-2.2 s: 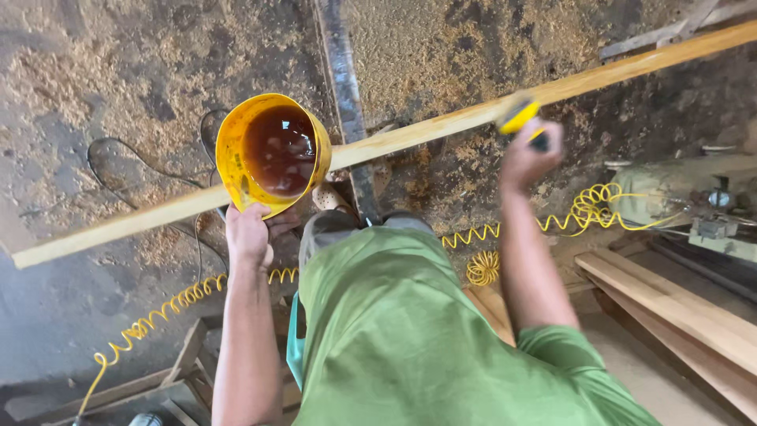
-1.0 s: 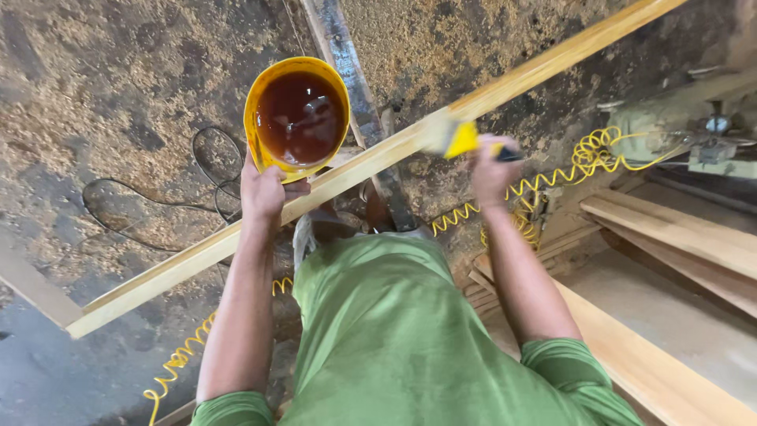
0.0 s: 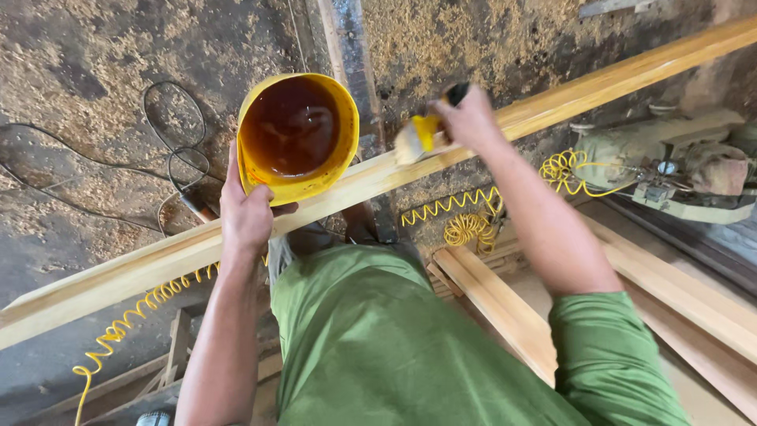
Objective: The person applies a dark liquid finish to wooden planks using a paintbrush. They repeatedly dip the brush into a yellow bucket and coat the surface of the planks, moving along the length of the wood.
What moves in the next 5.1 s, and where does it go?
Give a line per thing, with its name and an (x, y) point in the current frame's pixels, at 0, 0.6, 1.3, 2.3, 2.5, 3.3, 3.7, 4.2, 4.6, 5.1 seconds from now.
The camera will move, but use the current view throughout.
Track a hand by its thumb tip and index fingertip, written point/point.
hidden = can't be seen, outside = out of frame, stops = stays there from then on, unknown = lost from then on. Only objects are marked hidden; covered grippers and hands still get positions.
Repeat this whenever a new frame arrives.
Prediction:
yellow plastic bucket: (298, 137) (304, 118) (297, 122) (316, 123) (314, 123) (266, 134) (212, 137) (228, 144) (260, 146) (237, 167)
yellow paintbrush with black handle tip: (427, 127) (411, 112) (411, 119) (401, 121) (434, 126) (451, 101) (349, 128) (461, 89) (502, 108) (445, 129)
left hand: (266, 193)/(241, 134) (267, 169)/(243, 115) (261, 175)/(235, 125) (277, 166)/(248, 117) (275, 164)/(246, 119) (227, 187)/(199, 139) (181, 192)/(143, 146) (195, 201)/(163, 149) (236, 203)/(223, 148) (217, 228)/(197, 176)
right hand: (442, 104)/(444, 108) (414, 90)/(422, 96) (423, 93)/(425, 100) (426, 107)/(427, 113) (467, 105)/(464, 113) (442, 95)/(456, 96) (355, 103)/(360, 107) (449, 89)/(470, 92) (514, 81)/(516, 88) (437, 126)/(446, 124)

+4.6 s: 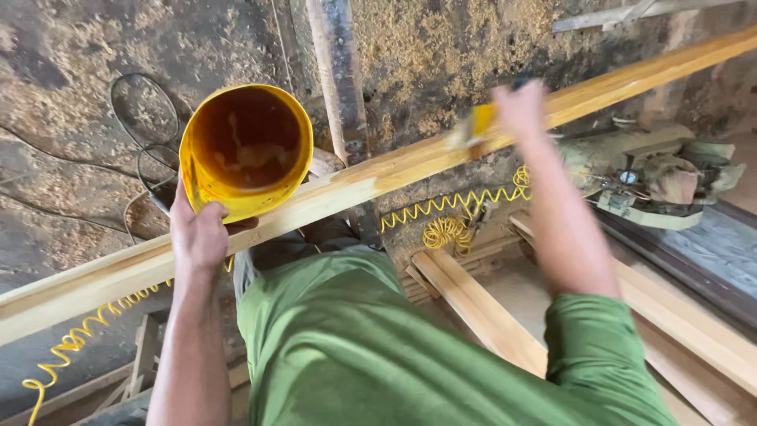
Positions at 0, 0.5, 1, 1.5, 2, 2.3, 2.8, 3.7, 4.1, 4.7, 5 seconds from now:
yellow plastic bucket: (246, 151) (221, 173) (100, 204) (88, 213) (94, 235) (94, 276) (77, 333) outside outside (10, 217) (45, 206)
yellow paintbrush with black handle tip: (484, 118) (431, 138) (336, 167) (263, 250) (425, 211) (267, 278) (385, 232) (297, 184) (274, 175) (246, 158) (342, 133)
left hand: (221, 210)/(207, 153) (199, 236)/(178, 182) (55, 274)/(7, 215) (32, 278)/outside (61, 305)/(60, 254) (87, 348)/(89, 312) (96, 397)/(99, 364) outside outside outside (1, 280)/outside
right hand: (496, 94)/(498, 100) (423, 135)/(431, 133) (343, 134)/(358, 134) (277, 261)/(281, 262) (432, 221)/(438, 220) (292, 281)/(293, 278) (390, 239)/(388, 241) (294, 176)/(298, 181) (270, 146)/(280, 144) (239, 138)/(250, 132) (326, 119)/(339, 119)

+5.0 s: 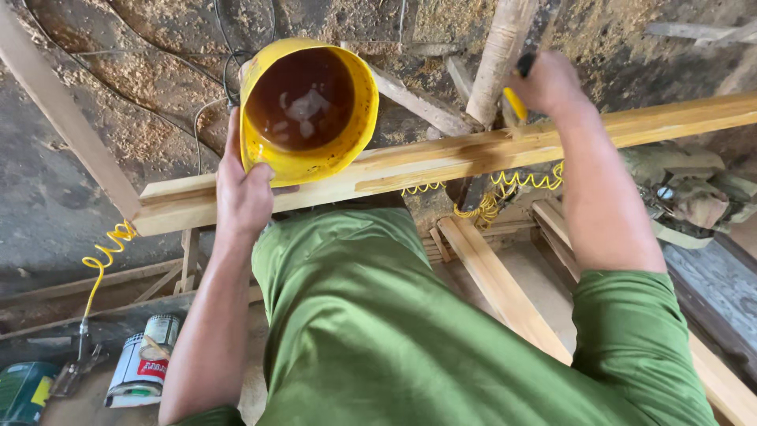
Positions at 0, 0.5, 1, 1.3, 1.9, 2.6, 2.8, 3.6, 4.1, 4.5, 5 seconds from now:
yellow plastic bucket: (307, 111) (318, 115) (271, 142) (240, 182) (198, 168) (80, 131) (18, 122) (34, 142) (14, 143) (26, 131) (4, 143)
yellow paintbrush with black handle tip: (516, 99) (522, 94) (364, 134) (523, 108) (314, 113) (303, 116) (350, 116) (260, 118) (109, 121) (122, 131) (264, 121)
left hand: (261, 171)/(239, 103) (280, 174)/(261, 104) (257, 210)/(247, 167) (235, 249)/(221, 204) (183, 241)/(164, 195) (67, 229)/(30, 167) (23, 204)/outside (14, 198)/outside (4, 207)/outside (5, 201)/outside outside
right hand: (507, 83)/(516, 85) (511, 82)/(519, 76) (381, 116)/(391, 122) (536, 76)/(536, 87) (321, 81)/(326, 92) (304, 85)/(317, 96) (351, 84)/(356, 91) unknown

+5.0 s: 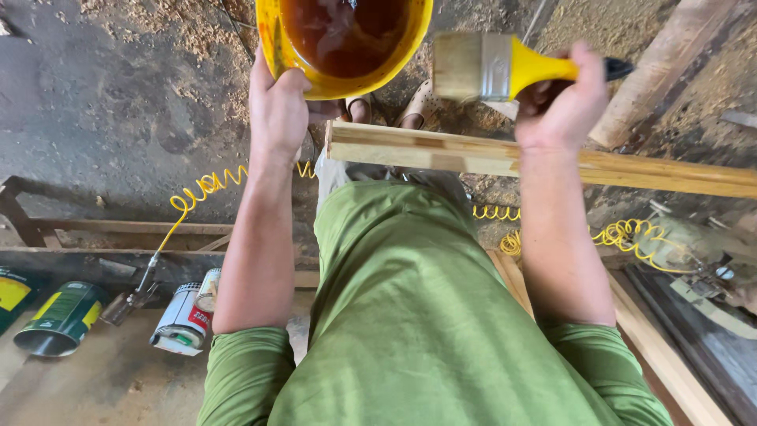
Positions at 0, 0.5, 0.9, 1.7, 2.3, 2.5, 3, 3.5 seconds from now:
yellow plastic bucket: (343, 28) (328, 34) (326, 28) (322, 11) (319, 16) (324, 20) (307, 17) (281, 14)
yellow paintbrush with black handle tip: (528, 67) (382, 100) (547, 129) (429, 84) (387, 95) (470, 117) (467, 111) (664, 130)
left hand: (302, 79)/(300, 26) (299, 82)/(300, 39) (297, 83)/(293, 39) (295, 75)/(299, 44) (288, 85)/(286, 46) (290, 88)/(287, 49) (284, 88)/(279, 54) (264, 95)/(259, 72)
right hand: (580, 47)/(563, 65) (406, 71)/(406, 83) (565, 102)/(573, 105) (451, 57)/(453, 71) (402, 66)/(404, 74) (488, 94)/(494, 97) (500, 86)/(503, 89) (680, 105)/(687, 117)

